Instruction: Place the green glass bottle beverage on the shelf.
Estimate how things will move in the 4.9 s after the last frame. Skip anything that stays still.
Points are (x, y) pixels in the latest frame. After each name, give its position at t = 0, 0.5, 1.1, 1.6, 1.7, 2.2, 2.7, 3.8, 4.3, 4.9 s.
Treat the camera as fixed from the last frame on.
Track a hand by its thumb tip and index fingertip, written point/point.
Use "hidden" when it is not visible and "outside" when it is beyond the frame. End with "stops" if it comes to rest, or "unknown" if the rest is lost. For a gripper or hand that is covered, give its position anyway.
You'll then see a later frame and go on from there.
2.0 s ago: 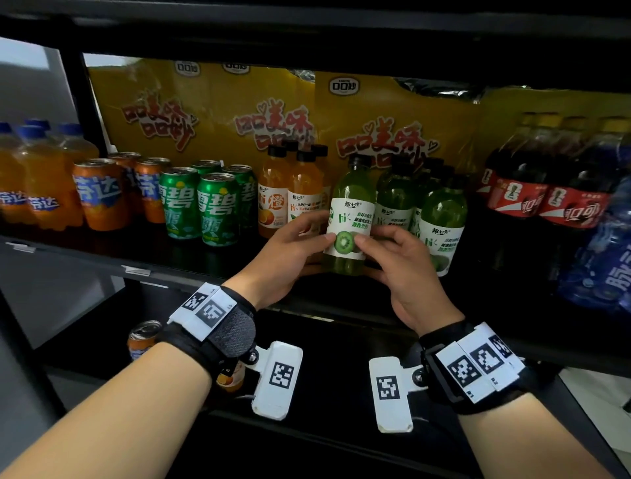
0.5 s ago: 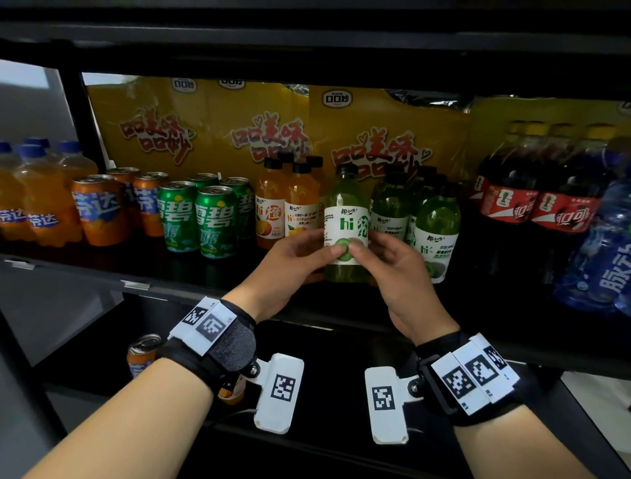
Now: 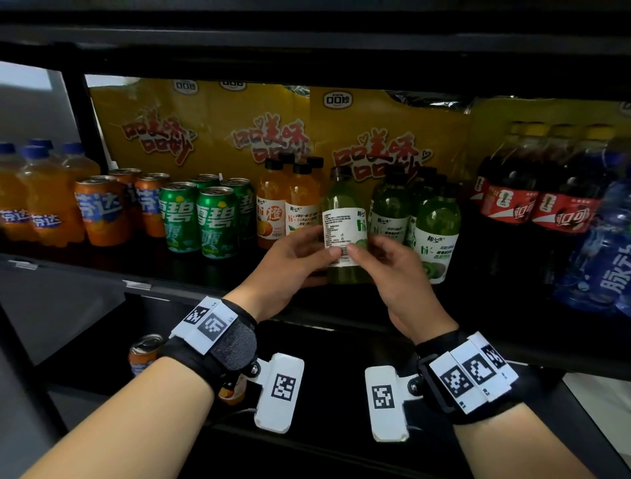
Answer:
green kiwi juice bottle: (344, 227) (341, 229) (346, 244) (358, 250) (364, 246) (367, 244) (356, 218) (332, 212) (330, 205) (328, 206)
green kiwi juice bottle: (390, 213) (390, 213) (390, 213) (390, 213) (390, 213) (390, 213) (390, 213) (390, 213) (378, 219) (365, 225)
left hand: (336, 248)/(337, 229) (333, 238)/(333, 225) (332, 214)/(342, 232) (356, 237)/(348, 236) (360, 261)/(346, 231) (357, 264)/(348, 198) (360, 253)/(349, 215) (324, 270)/(318, 257) stops
right hand: (349, 244)/(355, 230) (355, 240)/(356, 231) (364, 206)/(351, 228) (368, 210)/(359, 223) (356, 217)/(353, 220) (342, 261)/(368, 217) (330, 229)/(361, 172) (344, 177)/(350, 175) (341, 167)/(347, 165) (378, 183)/(375, 173)

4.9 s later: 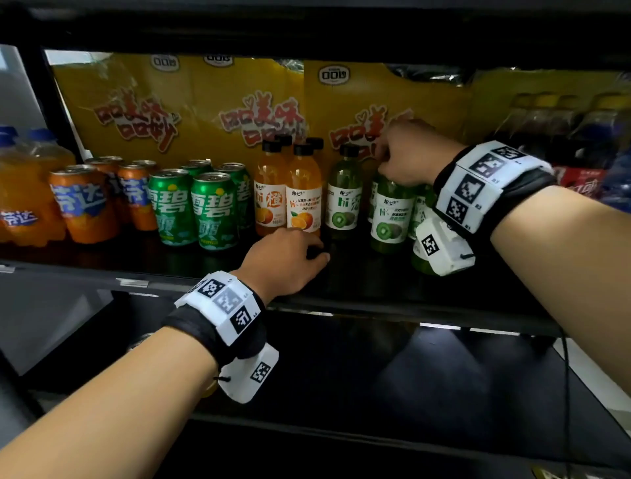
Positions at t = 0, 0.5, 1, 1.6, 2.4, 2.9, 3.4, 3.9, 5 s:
green kiwi juice bottle: (392, 205) (402, 207) (374, 208) (385, 212) (395, 211) (396, 210) (393, 210) stops
left hand: (330, 254)/(323, 246) (377, 216)/(370, 199) (347, 214)/(345, 196) (340, 226)/(351, 214) (344, 227)/(353, 217) (346, 232)/(344, 211) (346, 233)/(343, 211) (341, 230)/(346, 208) (348, 232)/(355, 219)
right hand: (383, 163)/(379, 152) (366, 136)/(367, 123) (353, 208)/(359, 214) (370, 217)/(365, 216) (364, 222)/(364, 215) (362, 225)/(368, 214) (365, 224)/(365, 213) (370, 221)/(370, 215) (366, 222)/(373, 211)

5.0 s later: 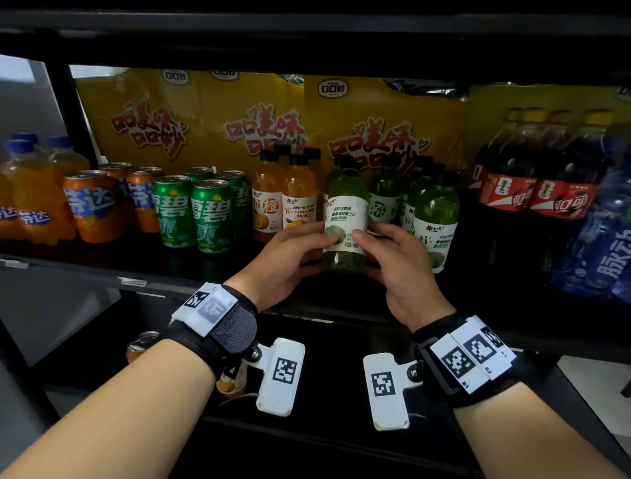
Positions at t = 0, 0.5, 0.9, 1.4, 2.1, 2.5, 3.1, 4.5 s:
green kiwi juice bottle: (346, 216) (348, 217) (349, 215) (346, 216) (353, 229) (350, 232) (352, 227) (329, 211)
left hand: (335, 239)/(344, 227) (341, 246)/(332, 217) (336, 243)/(334, 222) (351, 235)/(357, 228) (335, 204)/(357, 217) (356, 222)/(347, 206) (317, 253)/(339, 194) (337, 182)/(352, 158)
right hand: (354, 230)/(363, 220) (352, 232)/(360, 220) (357, 229)/(358, 218) (360, 229)/(353, 216) (374, 194)/(355, 245) (386, 181)/(359, 207) (332, 244)/(361, 204) (344, 160)/(326, 180)

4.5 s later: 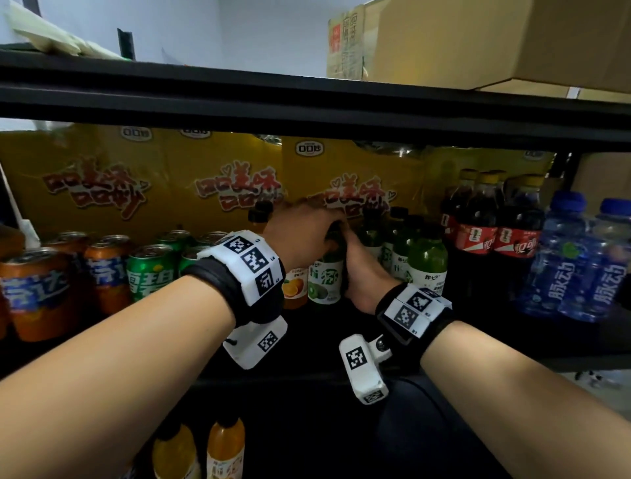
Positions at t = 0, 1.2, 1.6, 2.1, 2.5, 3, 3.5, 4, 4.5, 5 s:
green kiwi juice bottle: (326, 267) (329, 253) stops
green kiwi juice bottle: (370, 240) (365, 252) (365, 264) (365, 285) (350, 277) (355, 274) (359, 272) (364, 276) (365, 270) (358, 273)
left hand: (336, 240)/(346, 216) (325, 325)/(317, 310) (333, 317)/(323, 300) (380, 296)/(368, 268) (362, 305)/(362, 280) (343, 294)/(350, 274) (344, 292)/(346, 266) (349, 292)/(354, 276) (355, 297)/(349, 270) (355, 296)/(345, 274)
right hand: (335, 217)/(314, 234) (356, 225)/(359, 215) (358, 228)/(362, 212) (370, 229)/(381, 215) (370, 283)/(365, 276) (371, 288)/(374, 272) (369, 293)/(373, 274) (366, 298)/(371, 273) (368, 292)/(366, 273) (367, 292)/(371, 276)

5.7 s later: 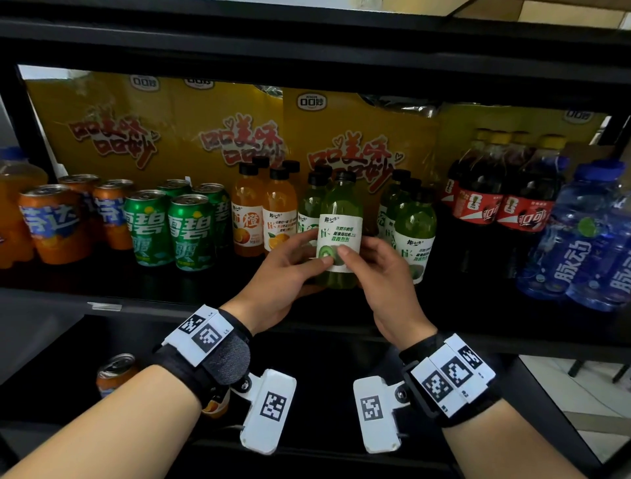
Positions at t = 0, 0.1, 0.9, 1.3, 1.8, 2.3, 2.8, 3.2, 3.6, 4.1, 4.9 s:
green kiwi juice bottle: (340, 232) (339, 234) (344, 230) (339, 234) (348, 248) (333, 233) (325, 234) (311, 238) (307, 242) (314, 234) (314, 234)
green kiwi juice bottle: (414, 236) (414, 236) (414, 236) (414, 236) (414, 236) (414, 236) (414, 236) (414, 236) (414, 236) (415, 241) (379, 246)
left hand: (330, 257)/(327, 230) (334, 261)/(335, 236) (339, 253)/(339, 231) (332, 199)/(352, 228) (351, 217)/(353, 235) (344, 272)/(339, 220) (304, 211)/(313, 171) (330, 218)/(329, 172) (336, 206)/(331, 165) (385, 280)/(378, 249) (388, 280)/(373, 247)
right hand: (340, 248)/(348, 236) (341, 247)/(344, 236) (359, 222)/(349, 225) (375, 206)/(354, 252) (376, 212)/(347, 240) (324, 258)/(349, 203) (312, 257)/(330, 208) (305, 252)/(319, 223) (344, 244)/(353, 235) (391, 250)/(427, 235) (373, 257)/(391, 235)

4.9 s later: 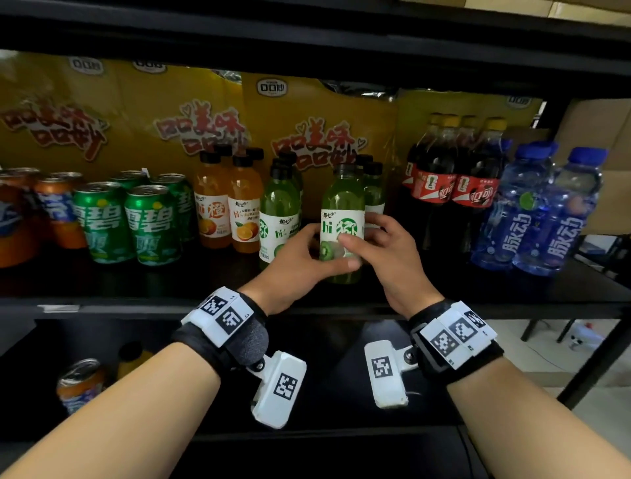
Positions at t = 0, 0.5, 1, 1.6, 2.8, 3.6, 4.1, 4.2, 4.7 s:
green kiwi juice bottle: (343, 225) (352, 221) (349, 219) (351, 222) (350, 220) (338, 230) (342, 241) (337, 236) (344, 240)
left hand: (356, 260)/(340, 230) (349, 249)/(338, 211) (346, 248)/(339, 220) (344, 241)/(344, 226) (332, 240)/(331, 218) (330, 214)/(345, 218) (342, 212)/(344, 228) (337, 230)/(342, 228) (343, 263)/(347, 199)
right hand: (341, 239)/(357, 217) (352, 237)/(352, 223) (353, 237)/(353, 222) (357, 232)/(359, 221) (367, 228)/(358, 221) (356, 195)/(352, 215) (371, 195)/(347, 219) (378, 190)/(353, 204) (321, 265)/(342, 211)

